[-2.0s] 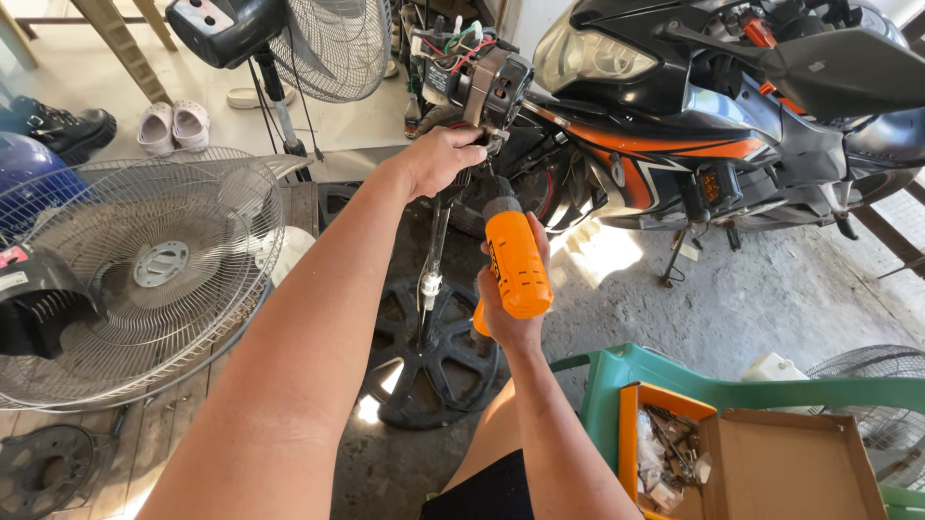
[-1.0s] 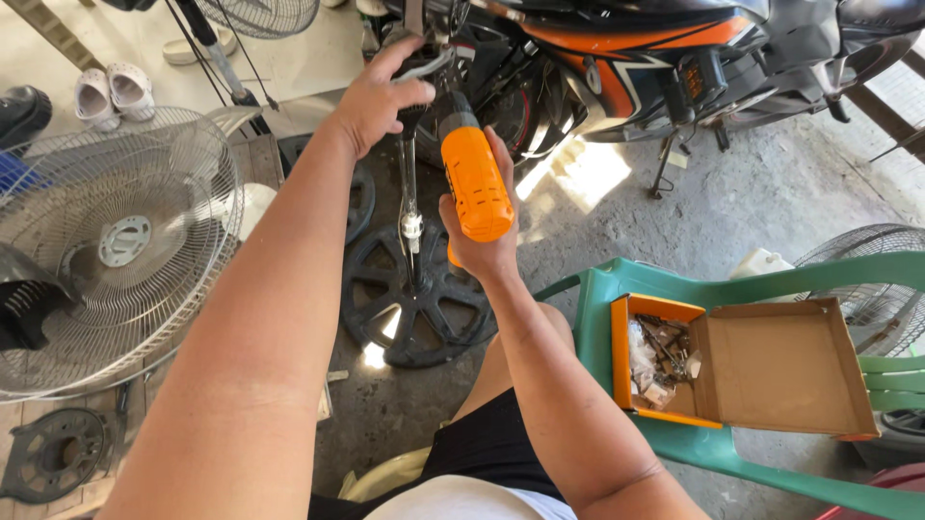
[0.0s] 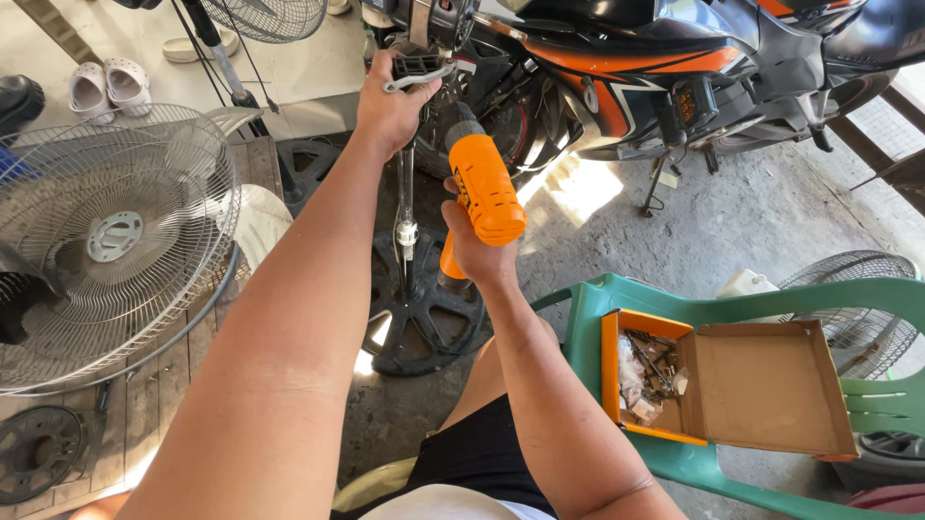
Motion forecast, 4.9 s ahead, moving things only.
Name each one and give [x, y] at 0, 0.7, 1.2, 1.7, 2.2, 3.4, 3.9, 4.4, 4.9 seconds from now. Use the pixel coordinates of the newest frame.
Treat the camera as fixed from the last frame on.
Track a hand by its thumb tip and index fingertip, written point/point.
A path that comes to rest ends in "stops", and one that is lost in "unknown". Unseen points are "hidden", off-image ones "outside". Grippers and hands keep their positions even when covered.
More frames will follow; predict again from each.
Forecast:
orange cordless drill: [483, 188] [482, 184] [492, 188] [486, 211] [473, 214] [467, 219] [470, 217] [482, 216] [485, 235]
black fan neck bracket with link arm: [419, 69] [423, 73] [421, 78] [424, 80] [422, 78] [433, 83] [426, 77] stops
left hand: [438, 83]/[406, 64] [427, 96]/[411, 63] [429, 123]/[410, 66] [430, 124]/[409, 68] [430, 121]/[406, 67] [420, 131]/[410, 67] [428, 121]/[395, 68] [444, 86]/[459, 109] [444, 111]/[451, 114]
right hand: [451, 208]/[471, 165] [451, 209]/[457, 189] [485, 196]/[484, 161] [496, 195]/[485, 172] [487, 191]/[475, 177] [458, 206]/[468, 181] [463, 207]/[468, 176] [464, 217]/[468, 183] [468, 248]/[467, 214]

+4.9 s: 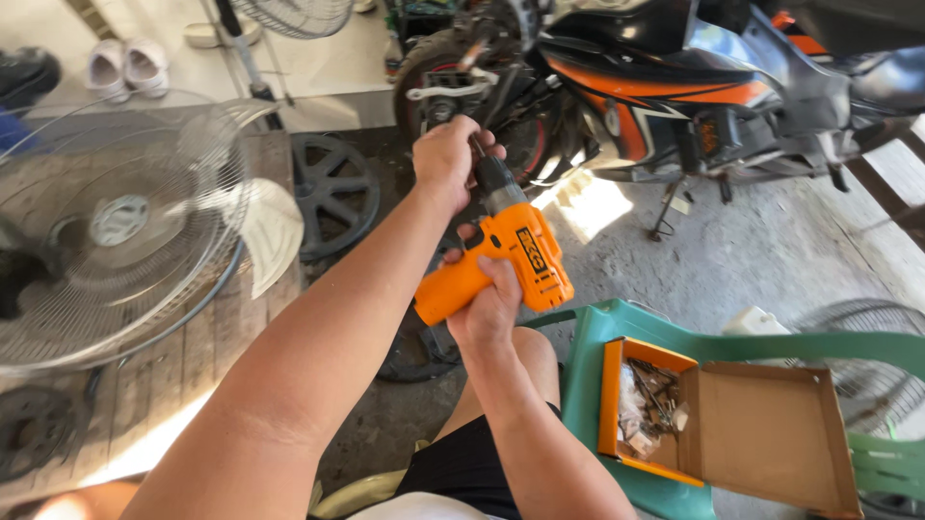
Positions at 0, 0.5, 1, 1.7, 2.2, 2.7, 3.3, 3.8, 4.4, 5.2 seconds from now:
orange cordless drill: [503, 253] [333, 343] [241, 353] [201, 336] stops
fan motor with cord: [499, 22] [499, 22] [499, 22] [499, 22] [499, 22] [505, 11] outside [440, 228] [126, 365] [53, 438]
black fan neck bracket with link arm: [451, 87] [451, 87] [451, 87] [451, 87] [435, 46] [458, 78] [459, 88] [431, 91] stops
left hand: [470, 124]/[477, 128] [193, 341]/[193, 338] [169, 367]/[169, 374] [287, 303]/[276, 306] [472, 125]/[444, 60] [447, 106]/[452, 91] [445, 109]/[451, 90] [360, 227]/[389, 214] [37, 358]/[113, 320] outside/[84, 349]
right hand: [482, 262]/[484, 228] [335, 338]/[324, 334] [249, 339]/[248, 348] [310, 252]/[315, 243] [501, 51]/outside [505, 41]/outside [585, 10]/outside [478, 283]/[477, 189] [357, 334]/[350, 301] [289, 338]/[281, 342]

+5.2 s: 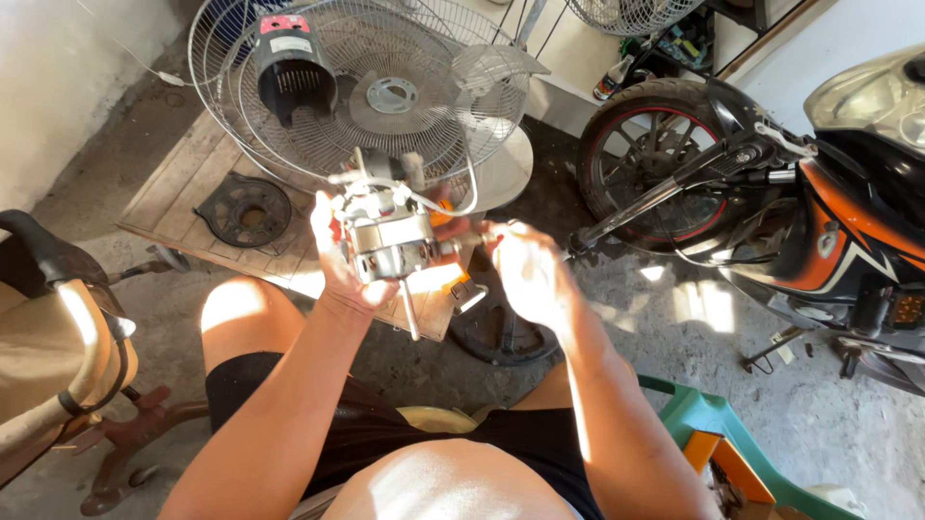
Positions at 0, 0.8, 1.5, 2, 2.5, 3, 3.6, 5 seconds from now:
fan motor with cord: [384, 224] [433, 201] [425, 156] [478, 180] [357, 59] [350, 90] [354, 107] [337, 122]
left hand: [315, 189]/[414, 170] [376, 144]/[431, 158] [357, 122]/[434, 116] [417, 137]/[471, 141] [278, 28]/[342, 15] [327, 62]/[341, 56] [331, 77]/[352, 84] [474, 146]/[476, 133]
right hand: [510, 252]/[498, 250] [527, 252]/[530, 266] [512, 230]/[510, 222] [507, 259]/[494, 226] [513, 287]/[511, 293] [613, 103]/[606, 115] [385, 60]/[388, 55] [445, 187]/[460, 143]

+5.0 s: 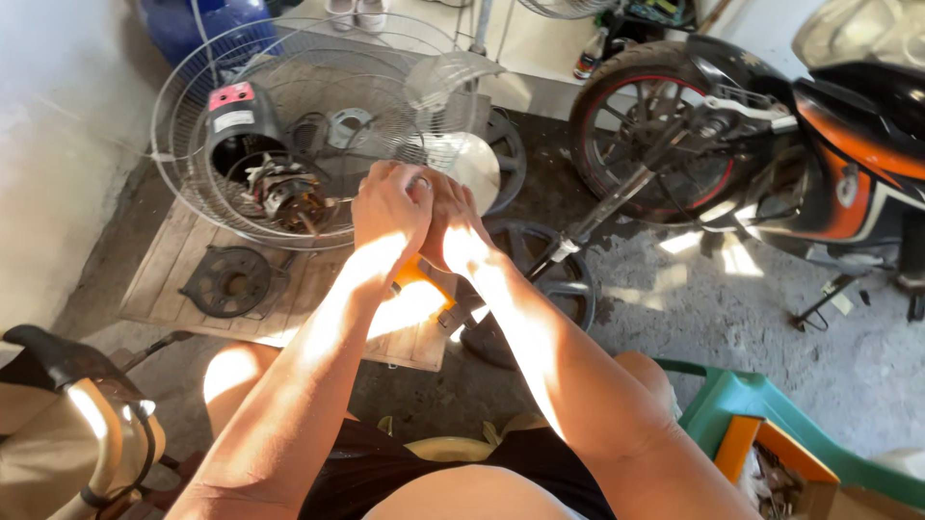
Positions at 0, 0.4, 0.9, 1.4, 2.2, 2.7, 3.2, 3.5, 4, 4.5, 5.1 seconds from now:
orange cordless drill: [416, 286] [416, 286] [416, 286] [429, 286] [565, 287] [708, 259] [720, 259] [711, 253] [696, 247] [695, 248] [700, 260]
black fan neck bracket with link arm: [737, 110] [737, 110] [730, 120] [756, 101] [756, 101] [730, 103] [746, 113] [748, 108] [738, 107] stops
left hand: [421, 185]/[422, 171] [598, 194]/[594, 168] [671, 158]/[661, 125] [517, 218]/[512, 191] [485, 256]/[522, 214] [677, 71]/[684, 89] [734, 93]/[708, 103] [730, 95]/[707, 98] [721, 97]/[701, 105] [717, 98]/[695, 106] [720, 101]/[706, 100]
right hand: [406, 227]/[411, 182] [593, 212]/[599, 204] [715, 167]/[740, 144] [436, 306]/[444, 278] [555, 292]/[521, 269] [669, 254]/[687, 214] [680, 250]/[697, 216] [671, 245]/[691, 212] [650, 234]/[678, 210] [647, 236]/[676, 207] [647, 254]/[681, 221]

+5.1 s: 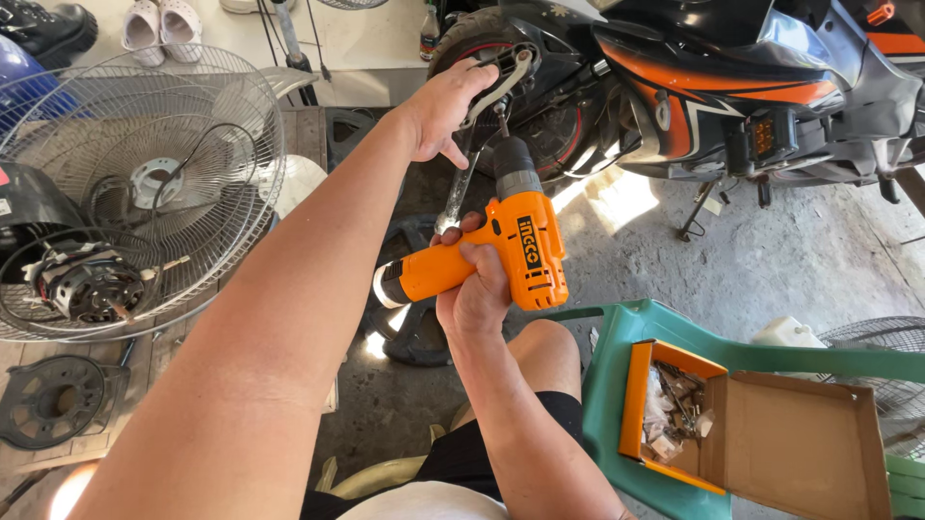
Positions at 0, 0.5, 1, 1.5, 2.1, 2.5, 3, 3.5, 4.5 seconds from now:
orange cordless drill: [499, 248] [507, 248] [508, 257] [506, 256] [514, 257] [439, 314] [248, 292] [322, 347] [322, 347]
black fan neck bracket with link arm: [499, 75] [496, 77] [494, 82] [490, 80] [484, 75] [500, 84] [496, 69] [478, 69] [483, 76]
left hand: [495, 70]/[495, 68] [506, 81]/[499, 75] [512, 104]/[501, 86] [511, 101]/[479, 73] [502, 100]/[484, 90] [508, 87]/[507, 103] [504, 95]/[505, 99] [485, 75]/[468, 82] [490, 82]/[471, 59]
right hand: [467, 249]/[492, 203] [477, 252]/[501, 206] [476, 264]/[499, 213] [474, 264]/[496, 217] [483, 268]/[502, 219] [431, 306]/[424, 283] [342, 324]/[337, 307] [432, 203]/[428, 209] [513, 153]/[516, 151]

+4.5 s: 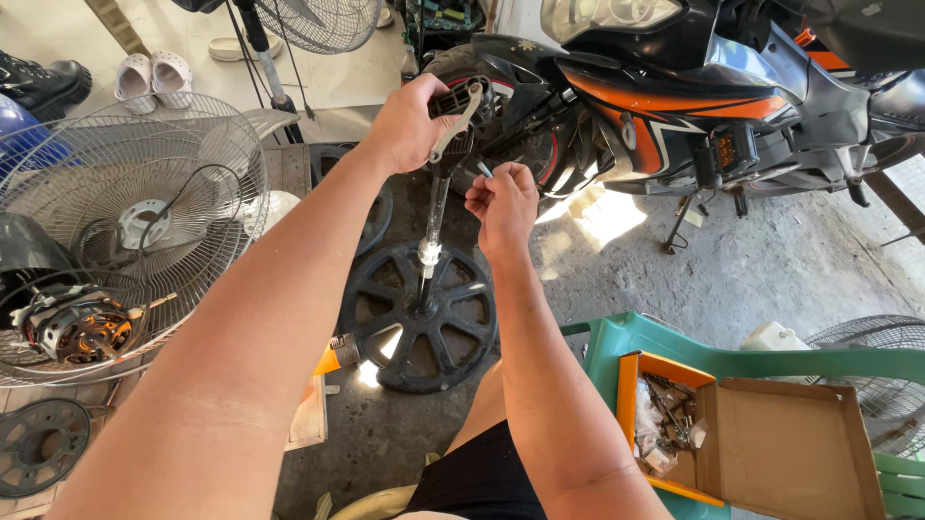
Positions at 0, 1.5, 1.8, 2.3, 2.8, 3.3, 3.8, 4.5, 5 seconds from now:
black fan neck bracket with link arm: [457, 107] [146, 321] [130, 325] [223, 302] [413, 106] [472, 90] [473, 106] [460, 100] [468, 116]
small metal bolt: [484, 170] [264, 371] [189, 416] [316, 345] [442, 267] [474, 267] [476, 267] hidden hidden
left hand: [466, 112]/[447, 92] [136, 353]/[184, 310] [125, 370]/[185, 314] [231, 324]/[237, 289] [410, 136]/[406, 104] [469, 107]/[461, 86] [466, 124]/[466, 89] [447, 126]/[454, 91] [465, 139]/[466, 91]
right hand: [492, 176]/[494, 173] [223, 382]/[222, 361] [190, 406]/[184, 401] [279, 346]/[287, 333] [404, 254]/[410, 253] [441, 254]/[445, 254] [444, 255]/[448, 257] [477, 67]/[494, 90] [499, 85]/[487, 107]

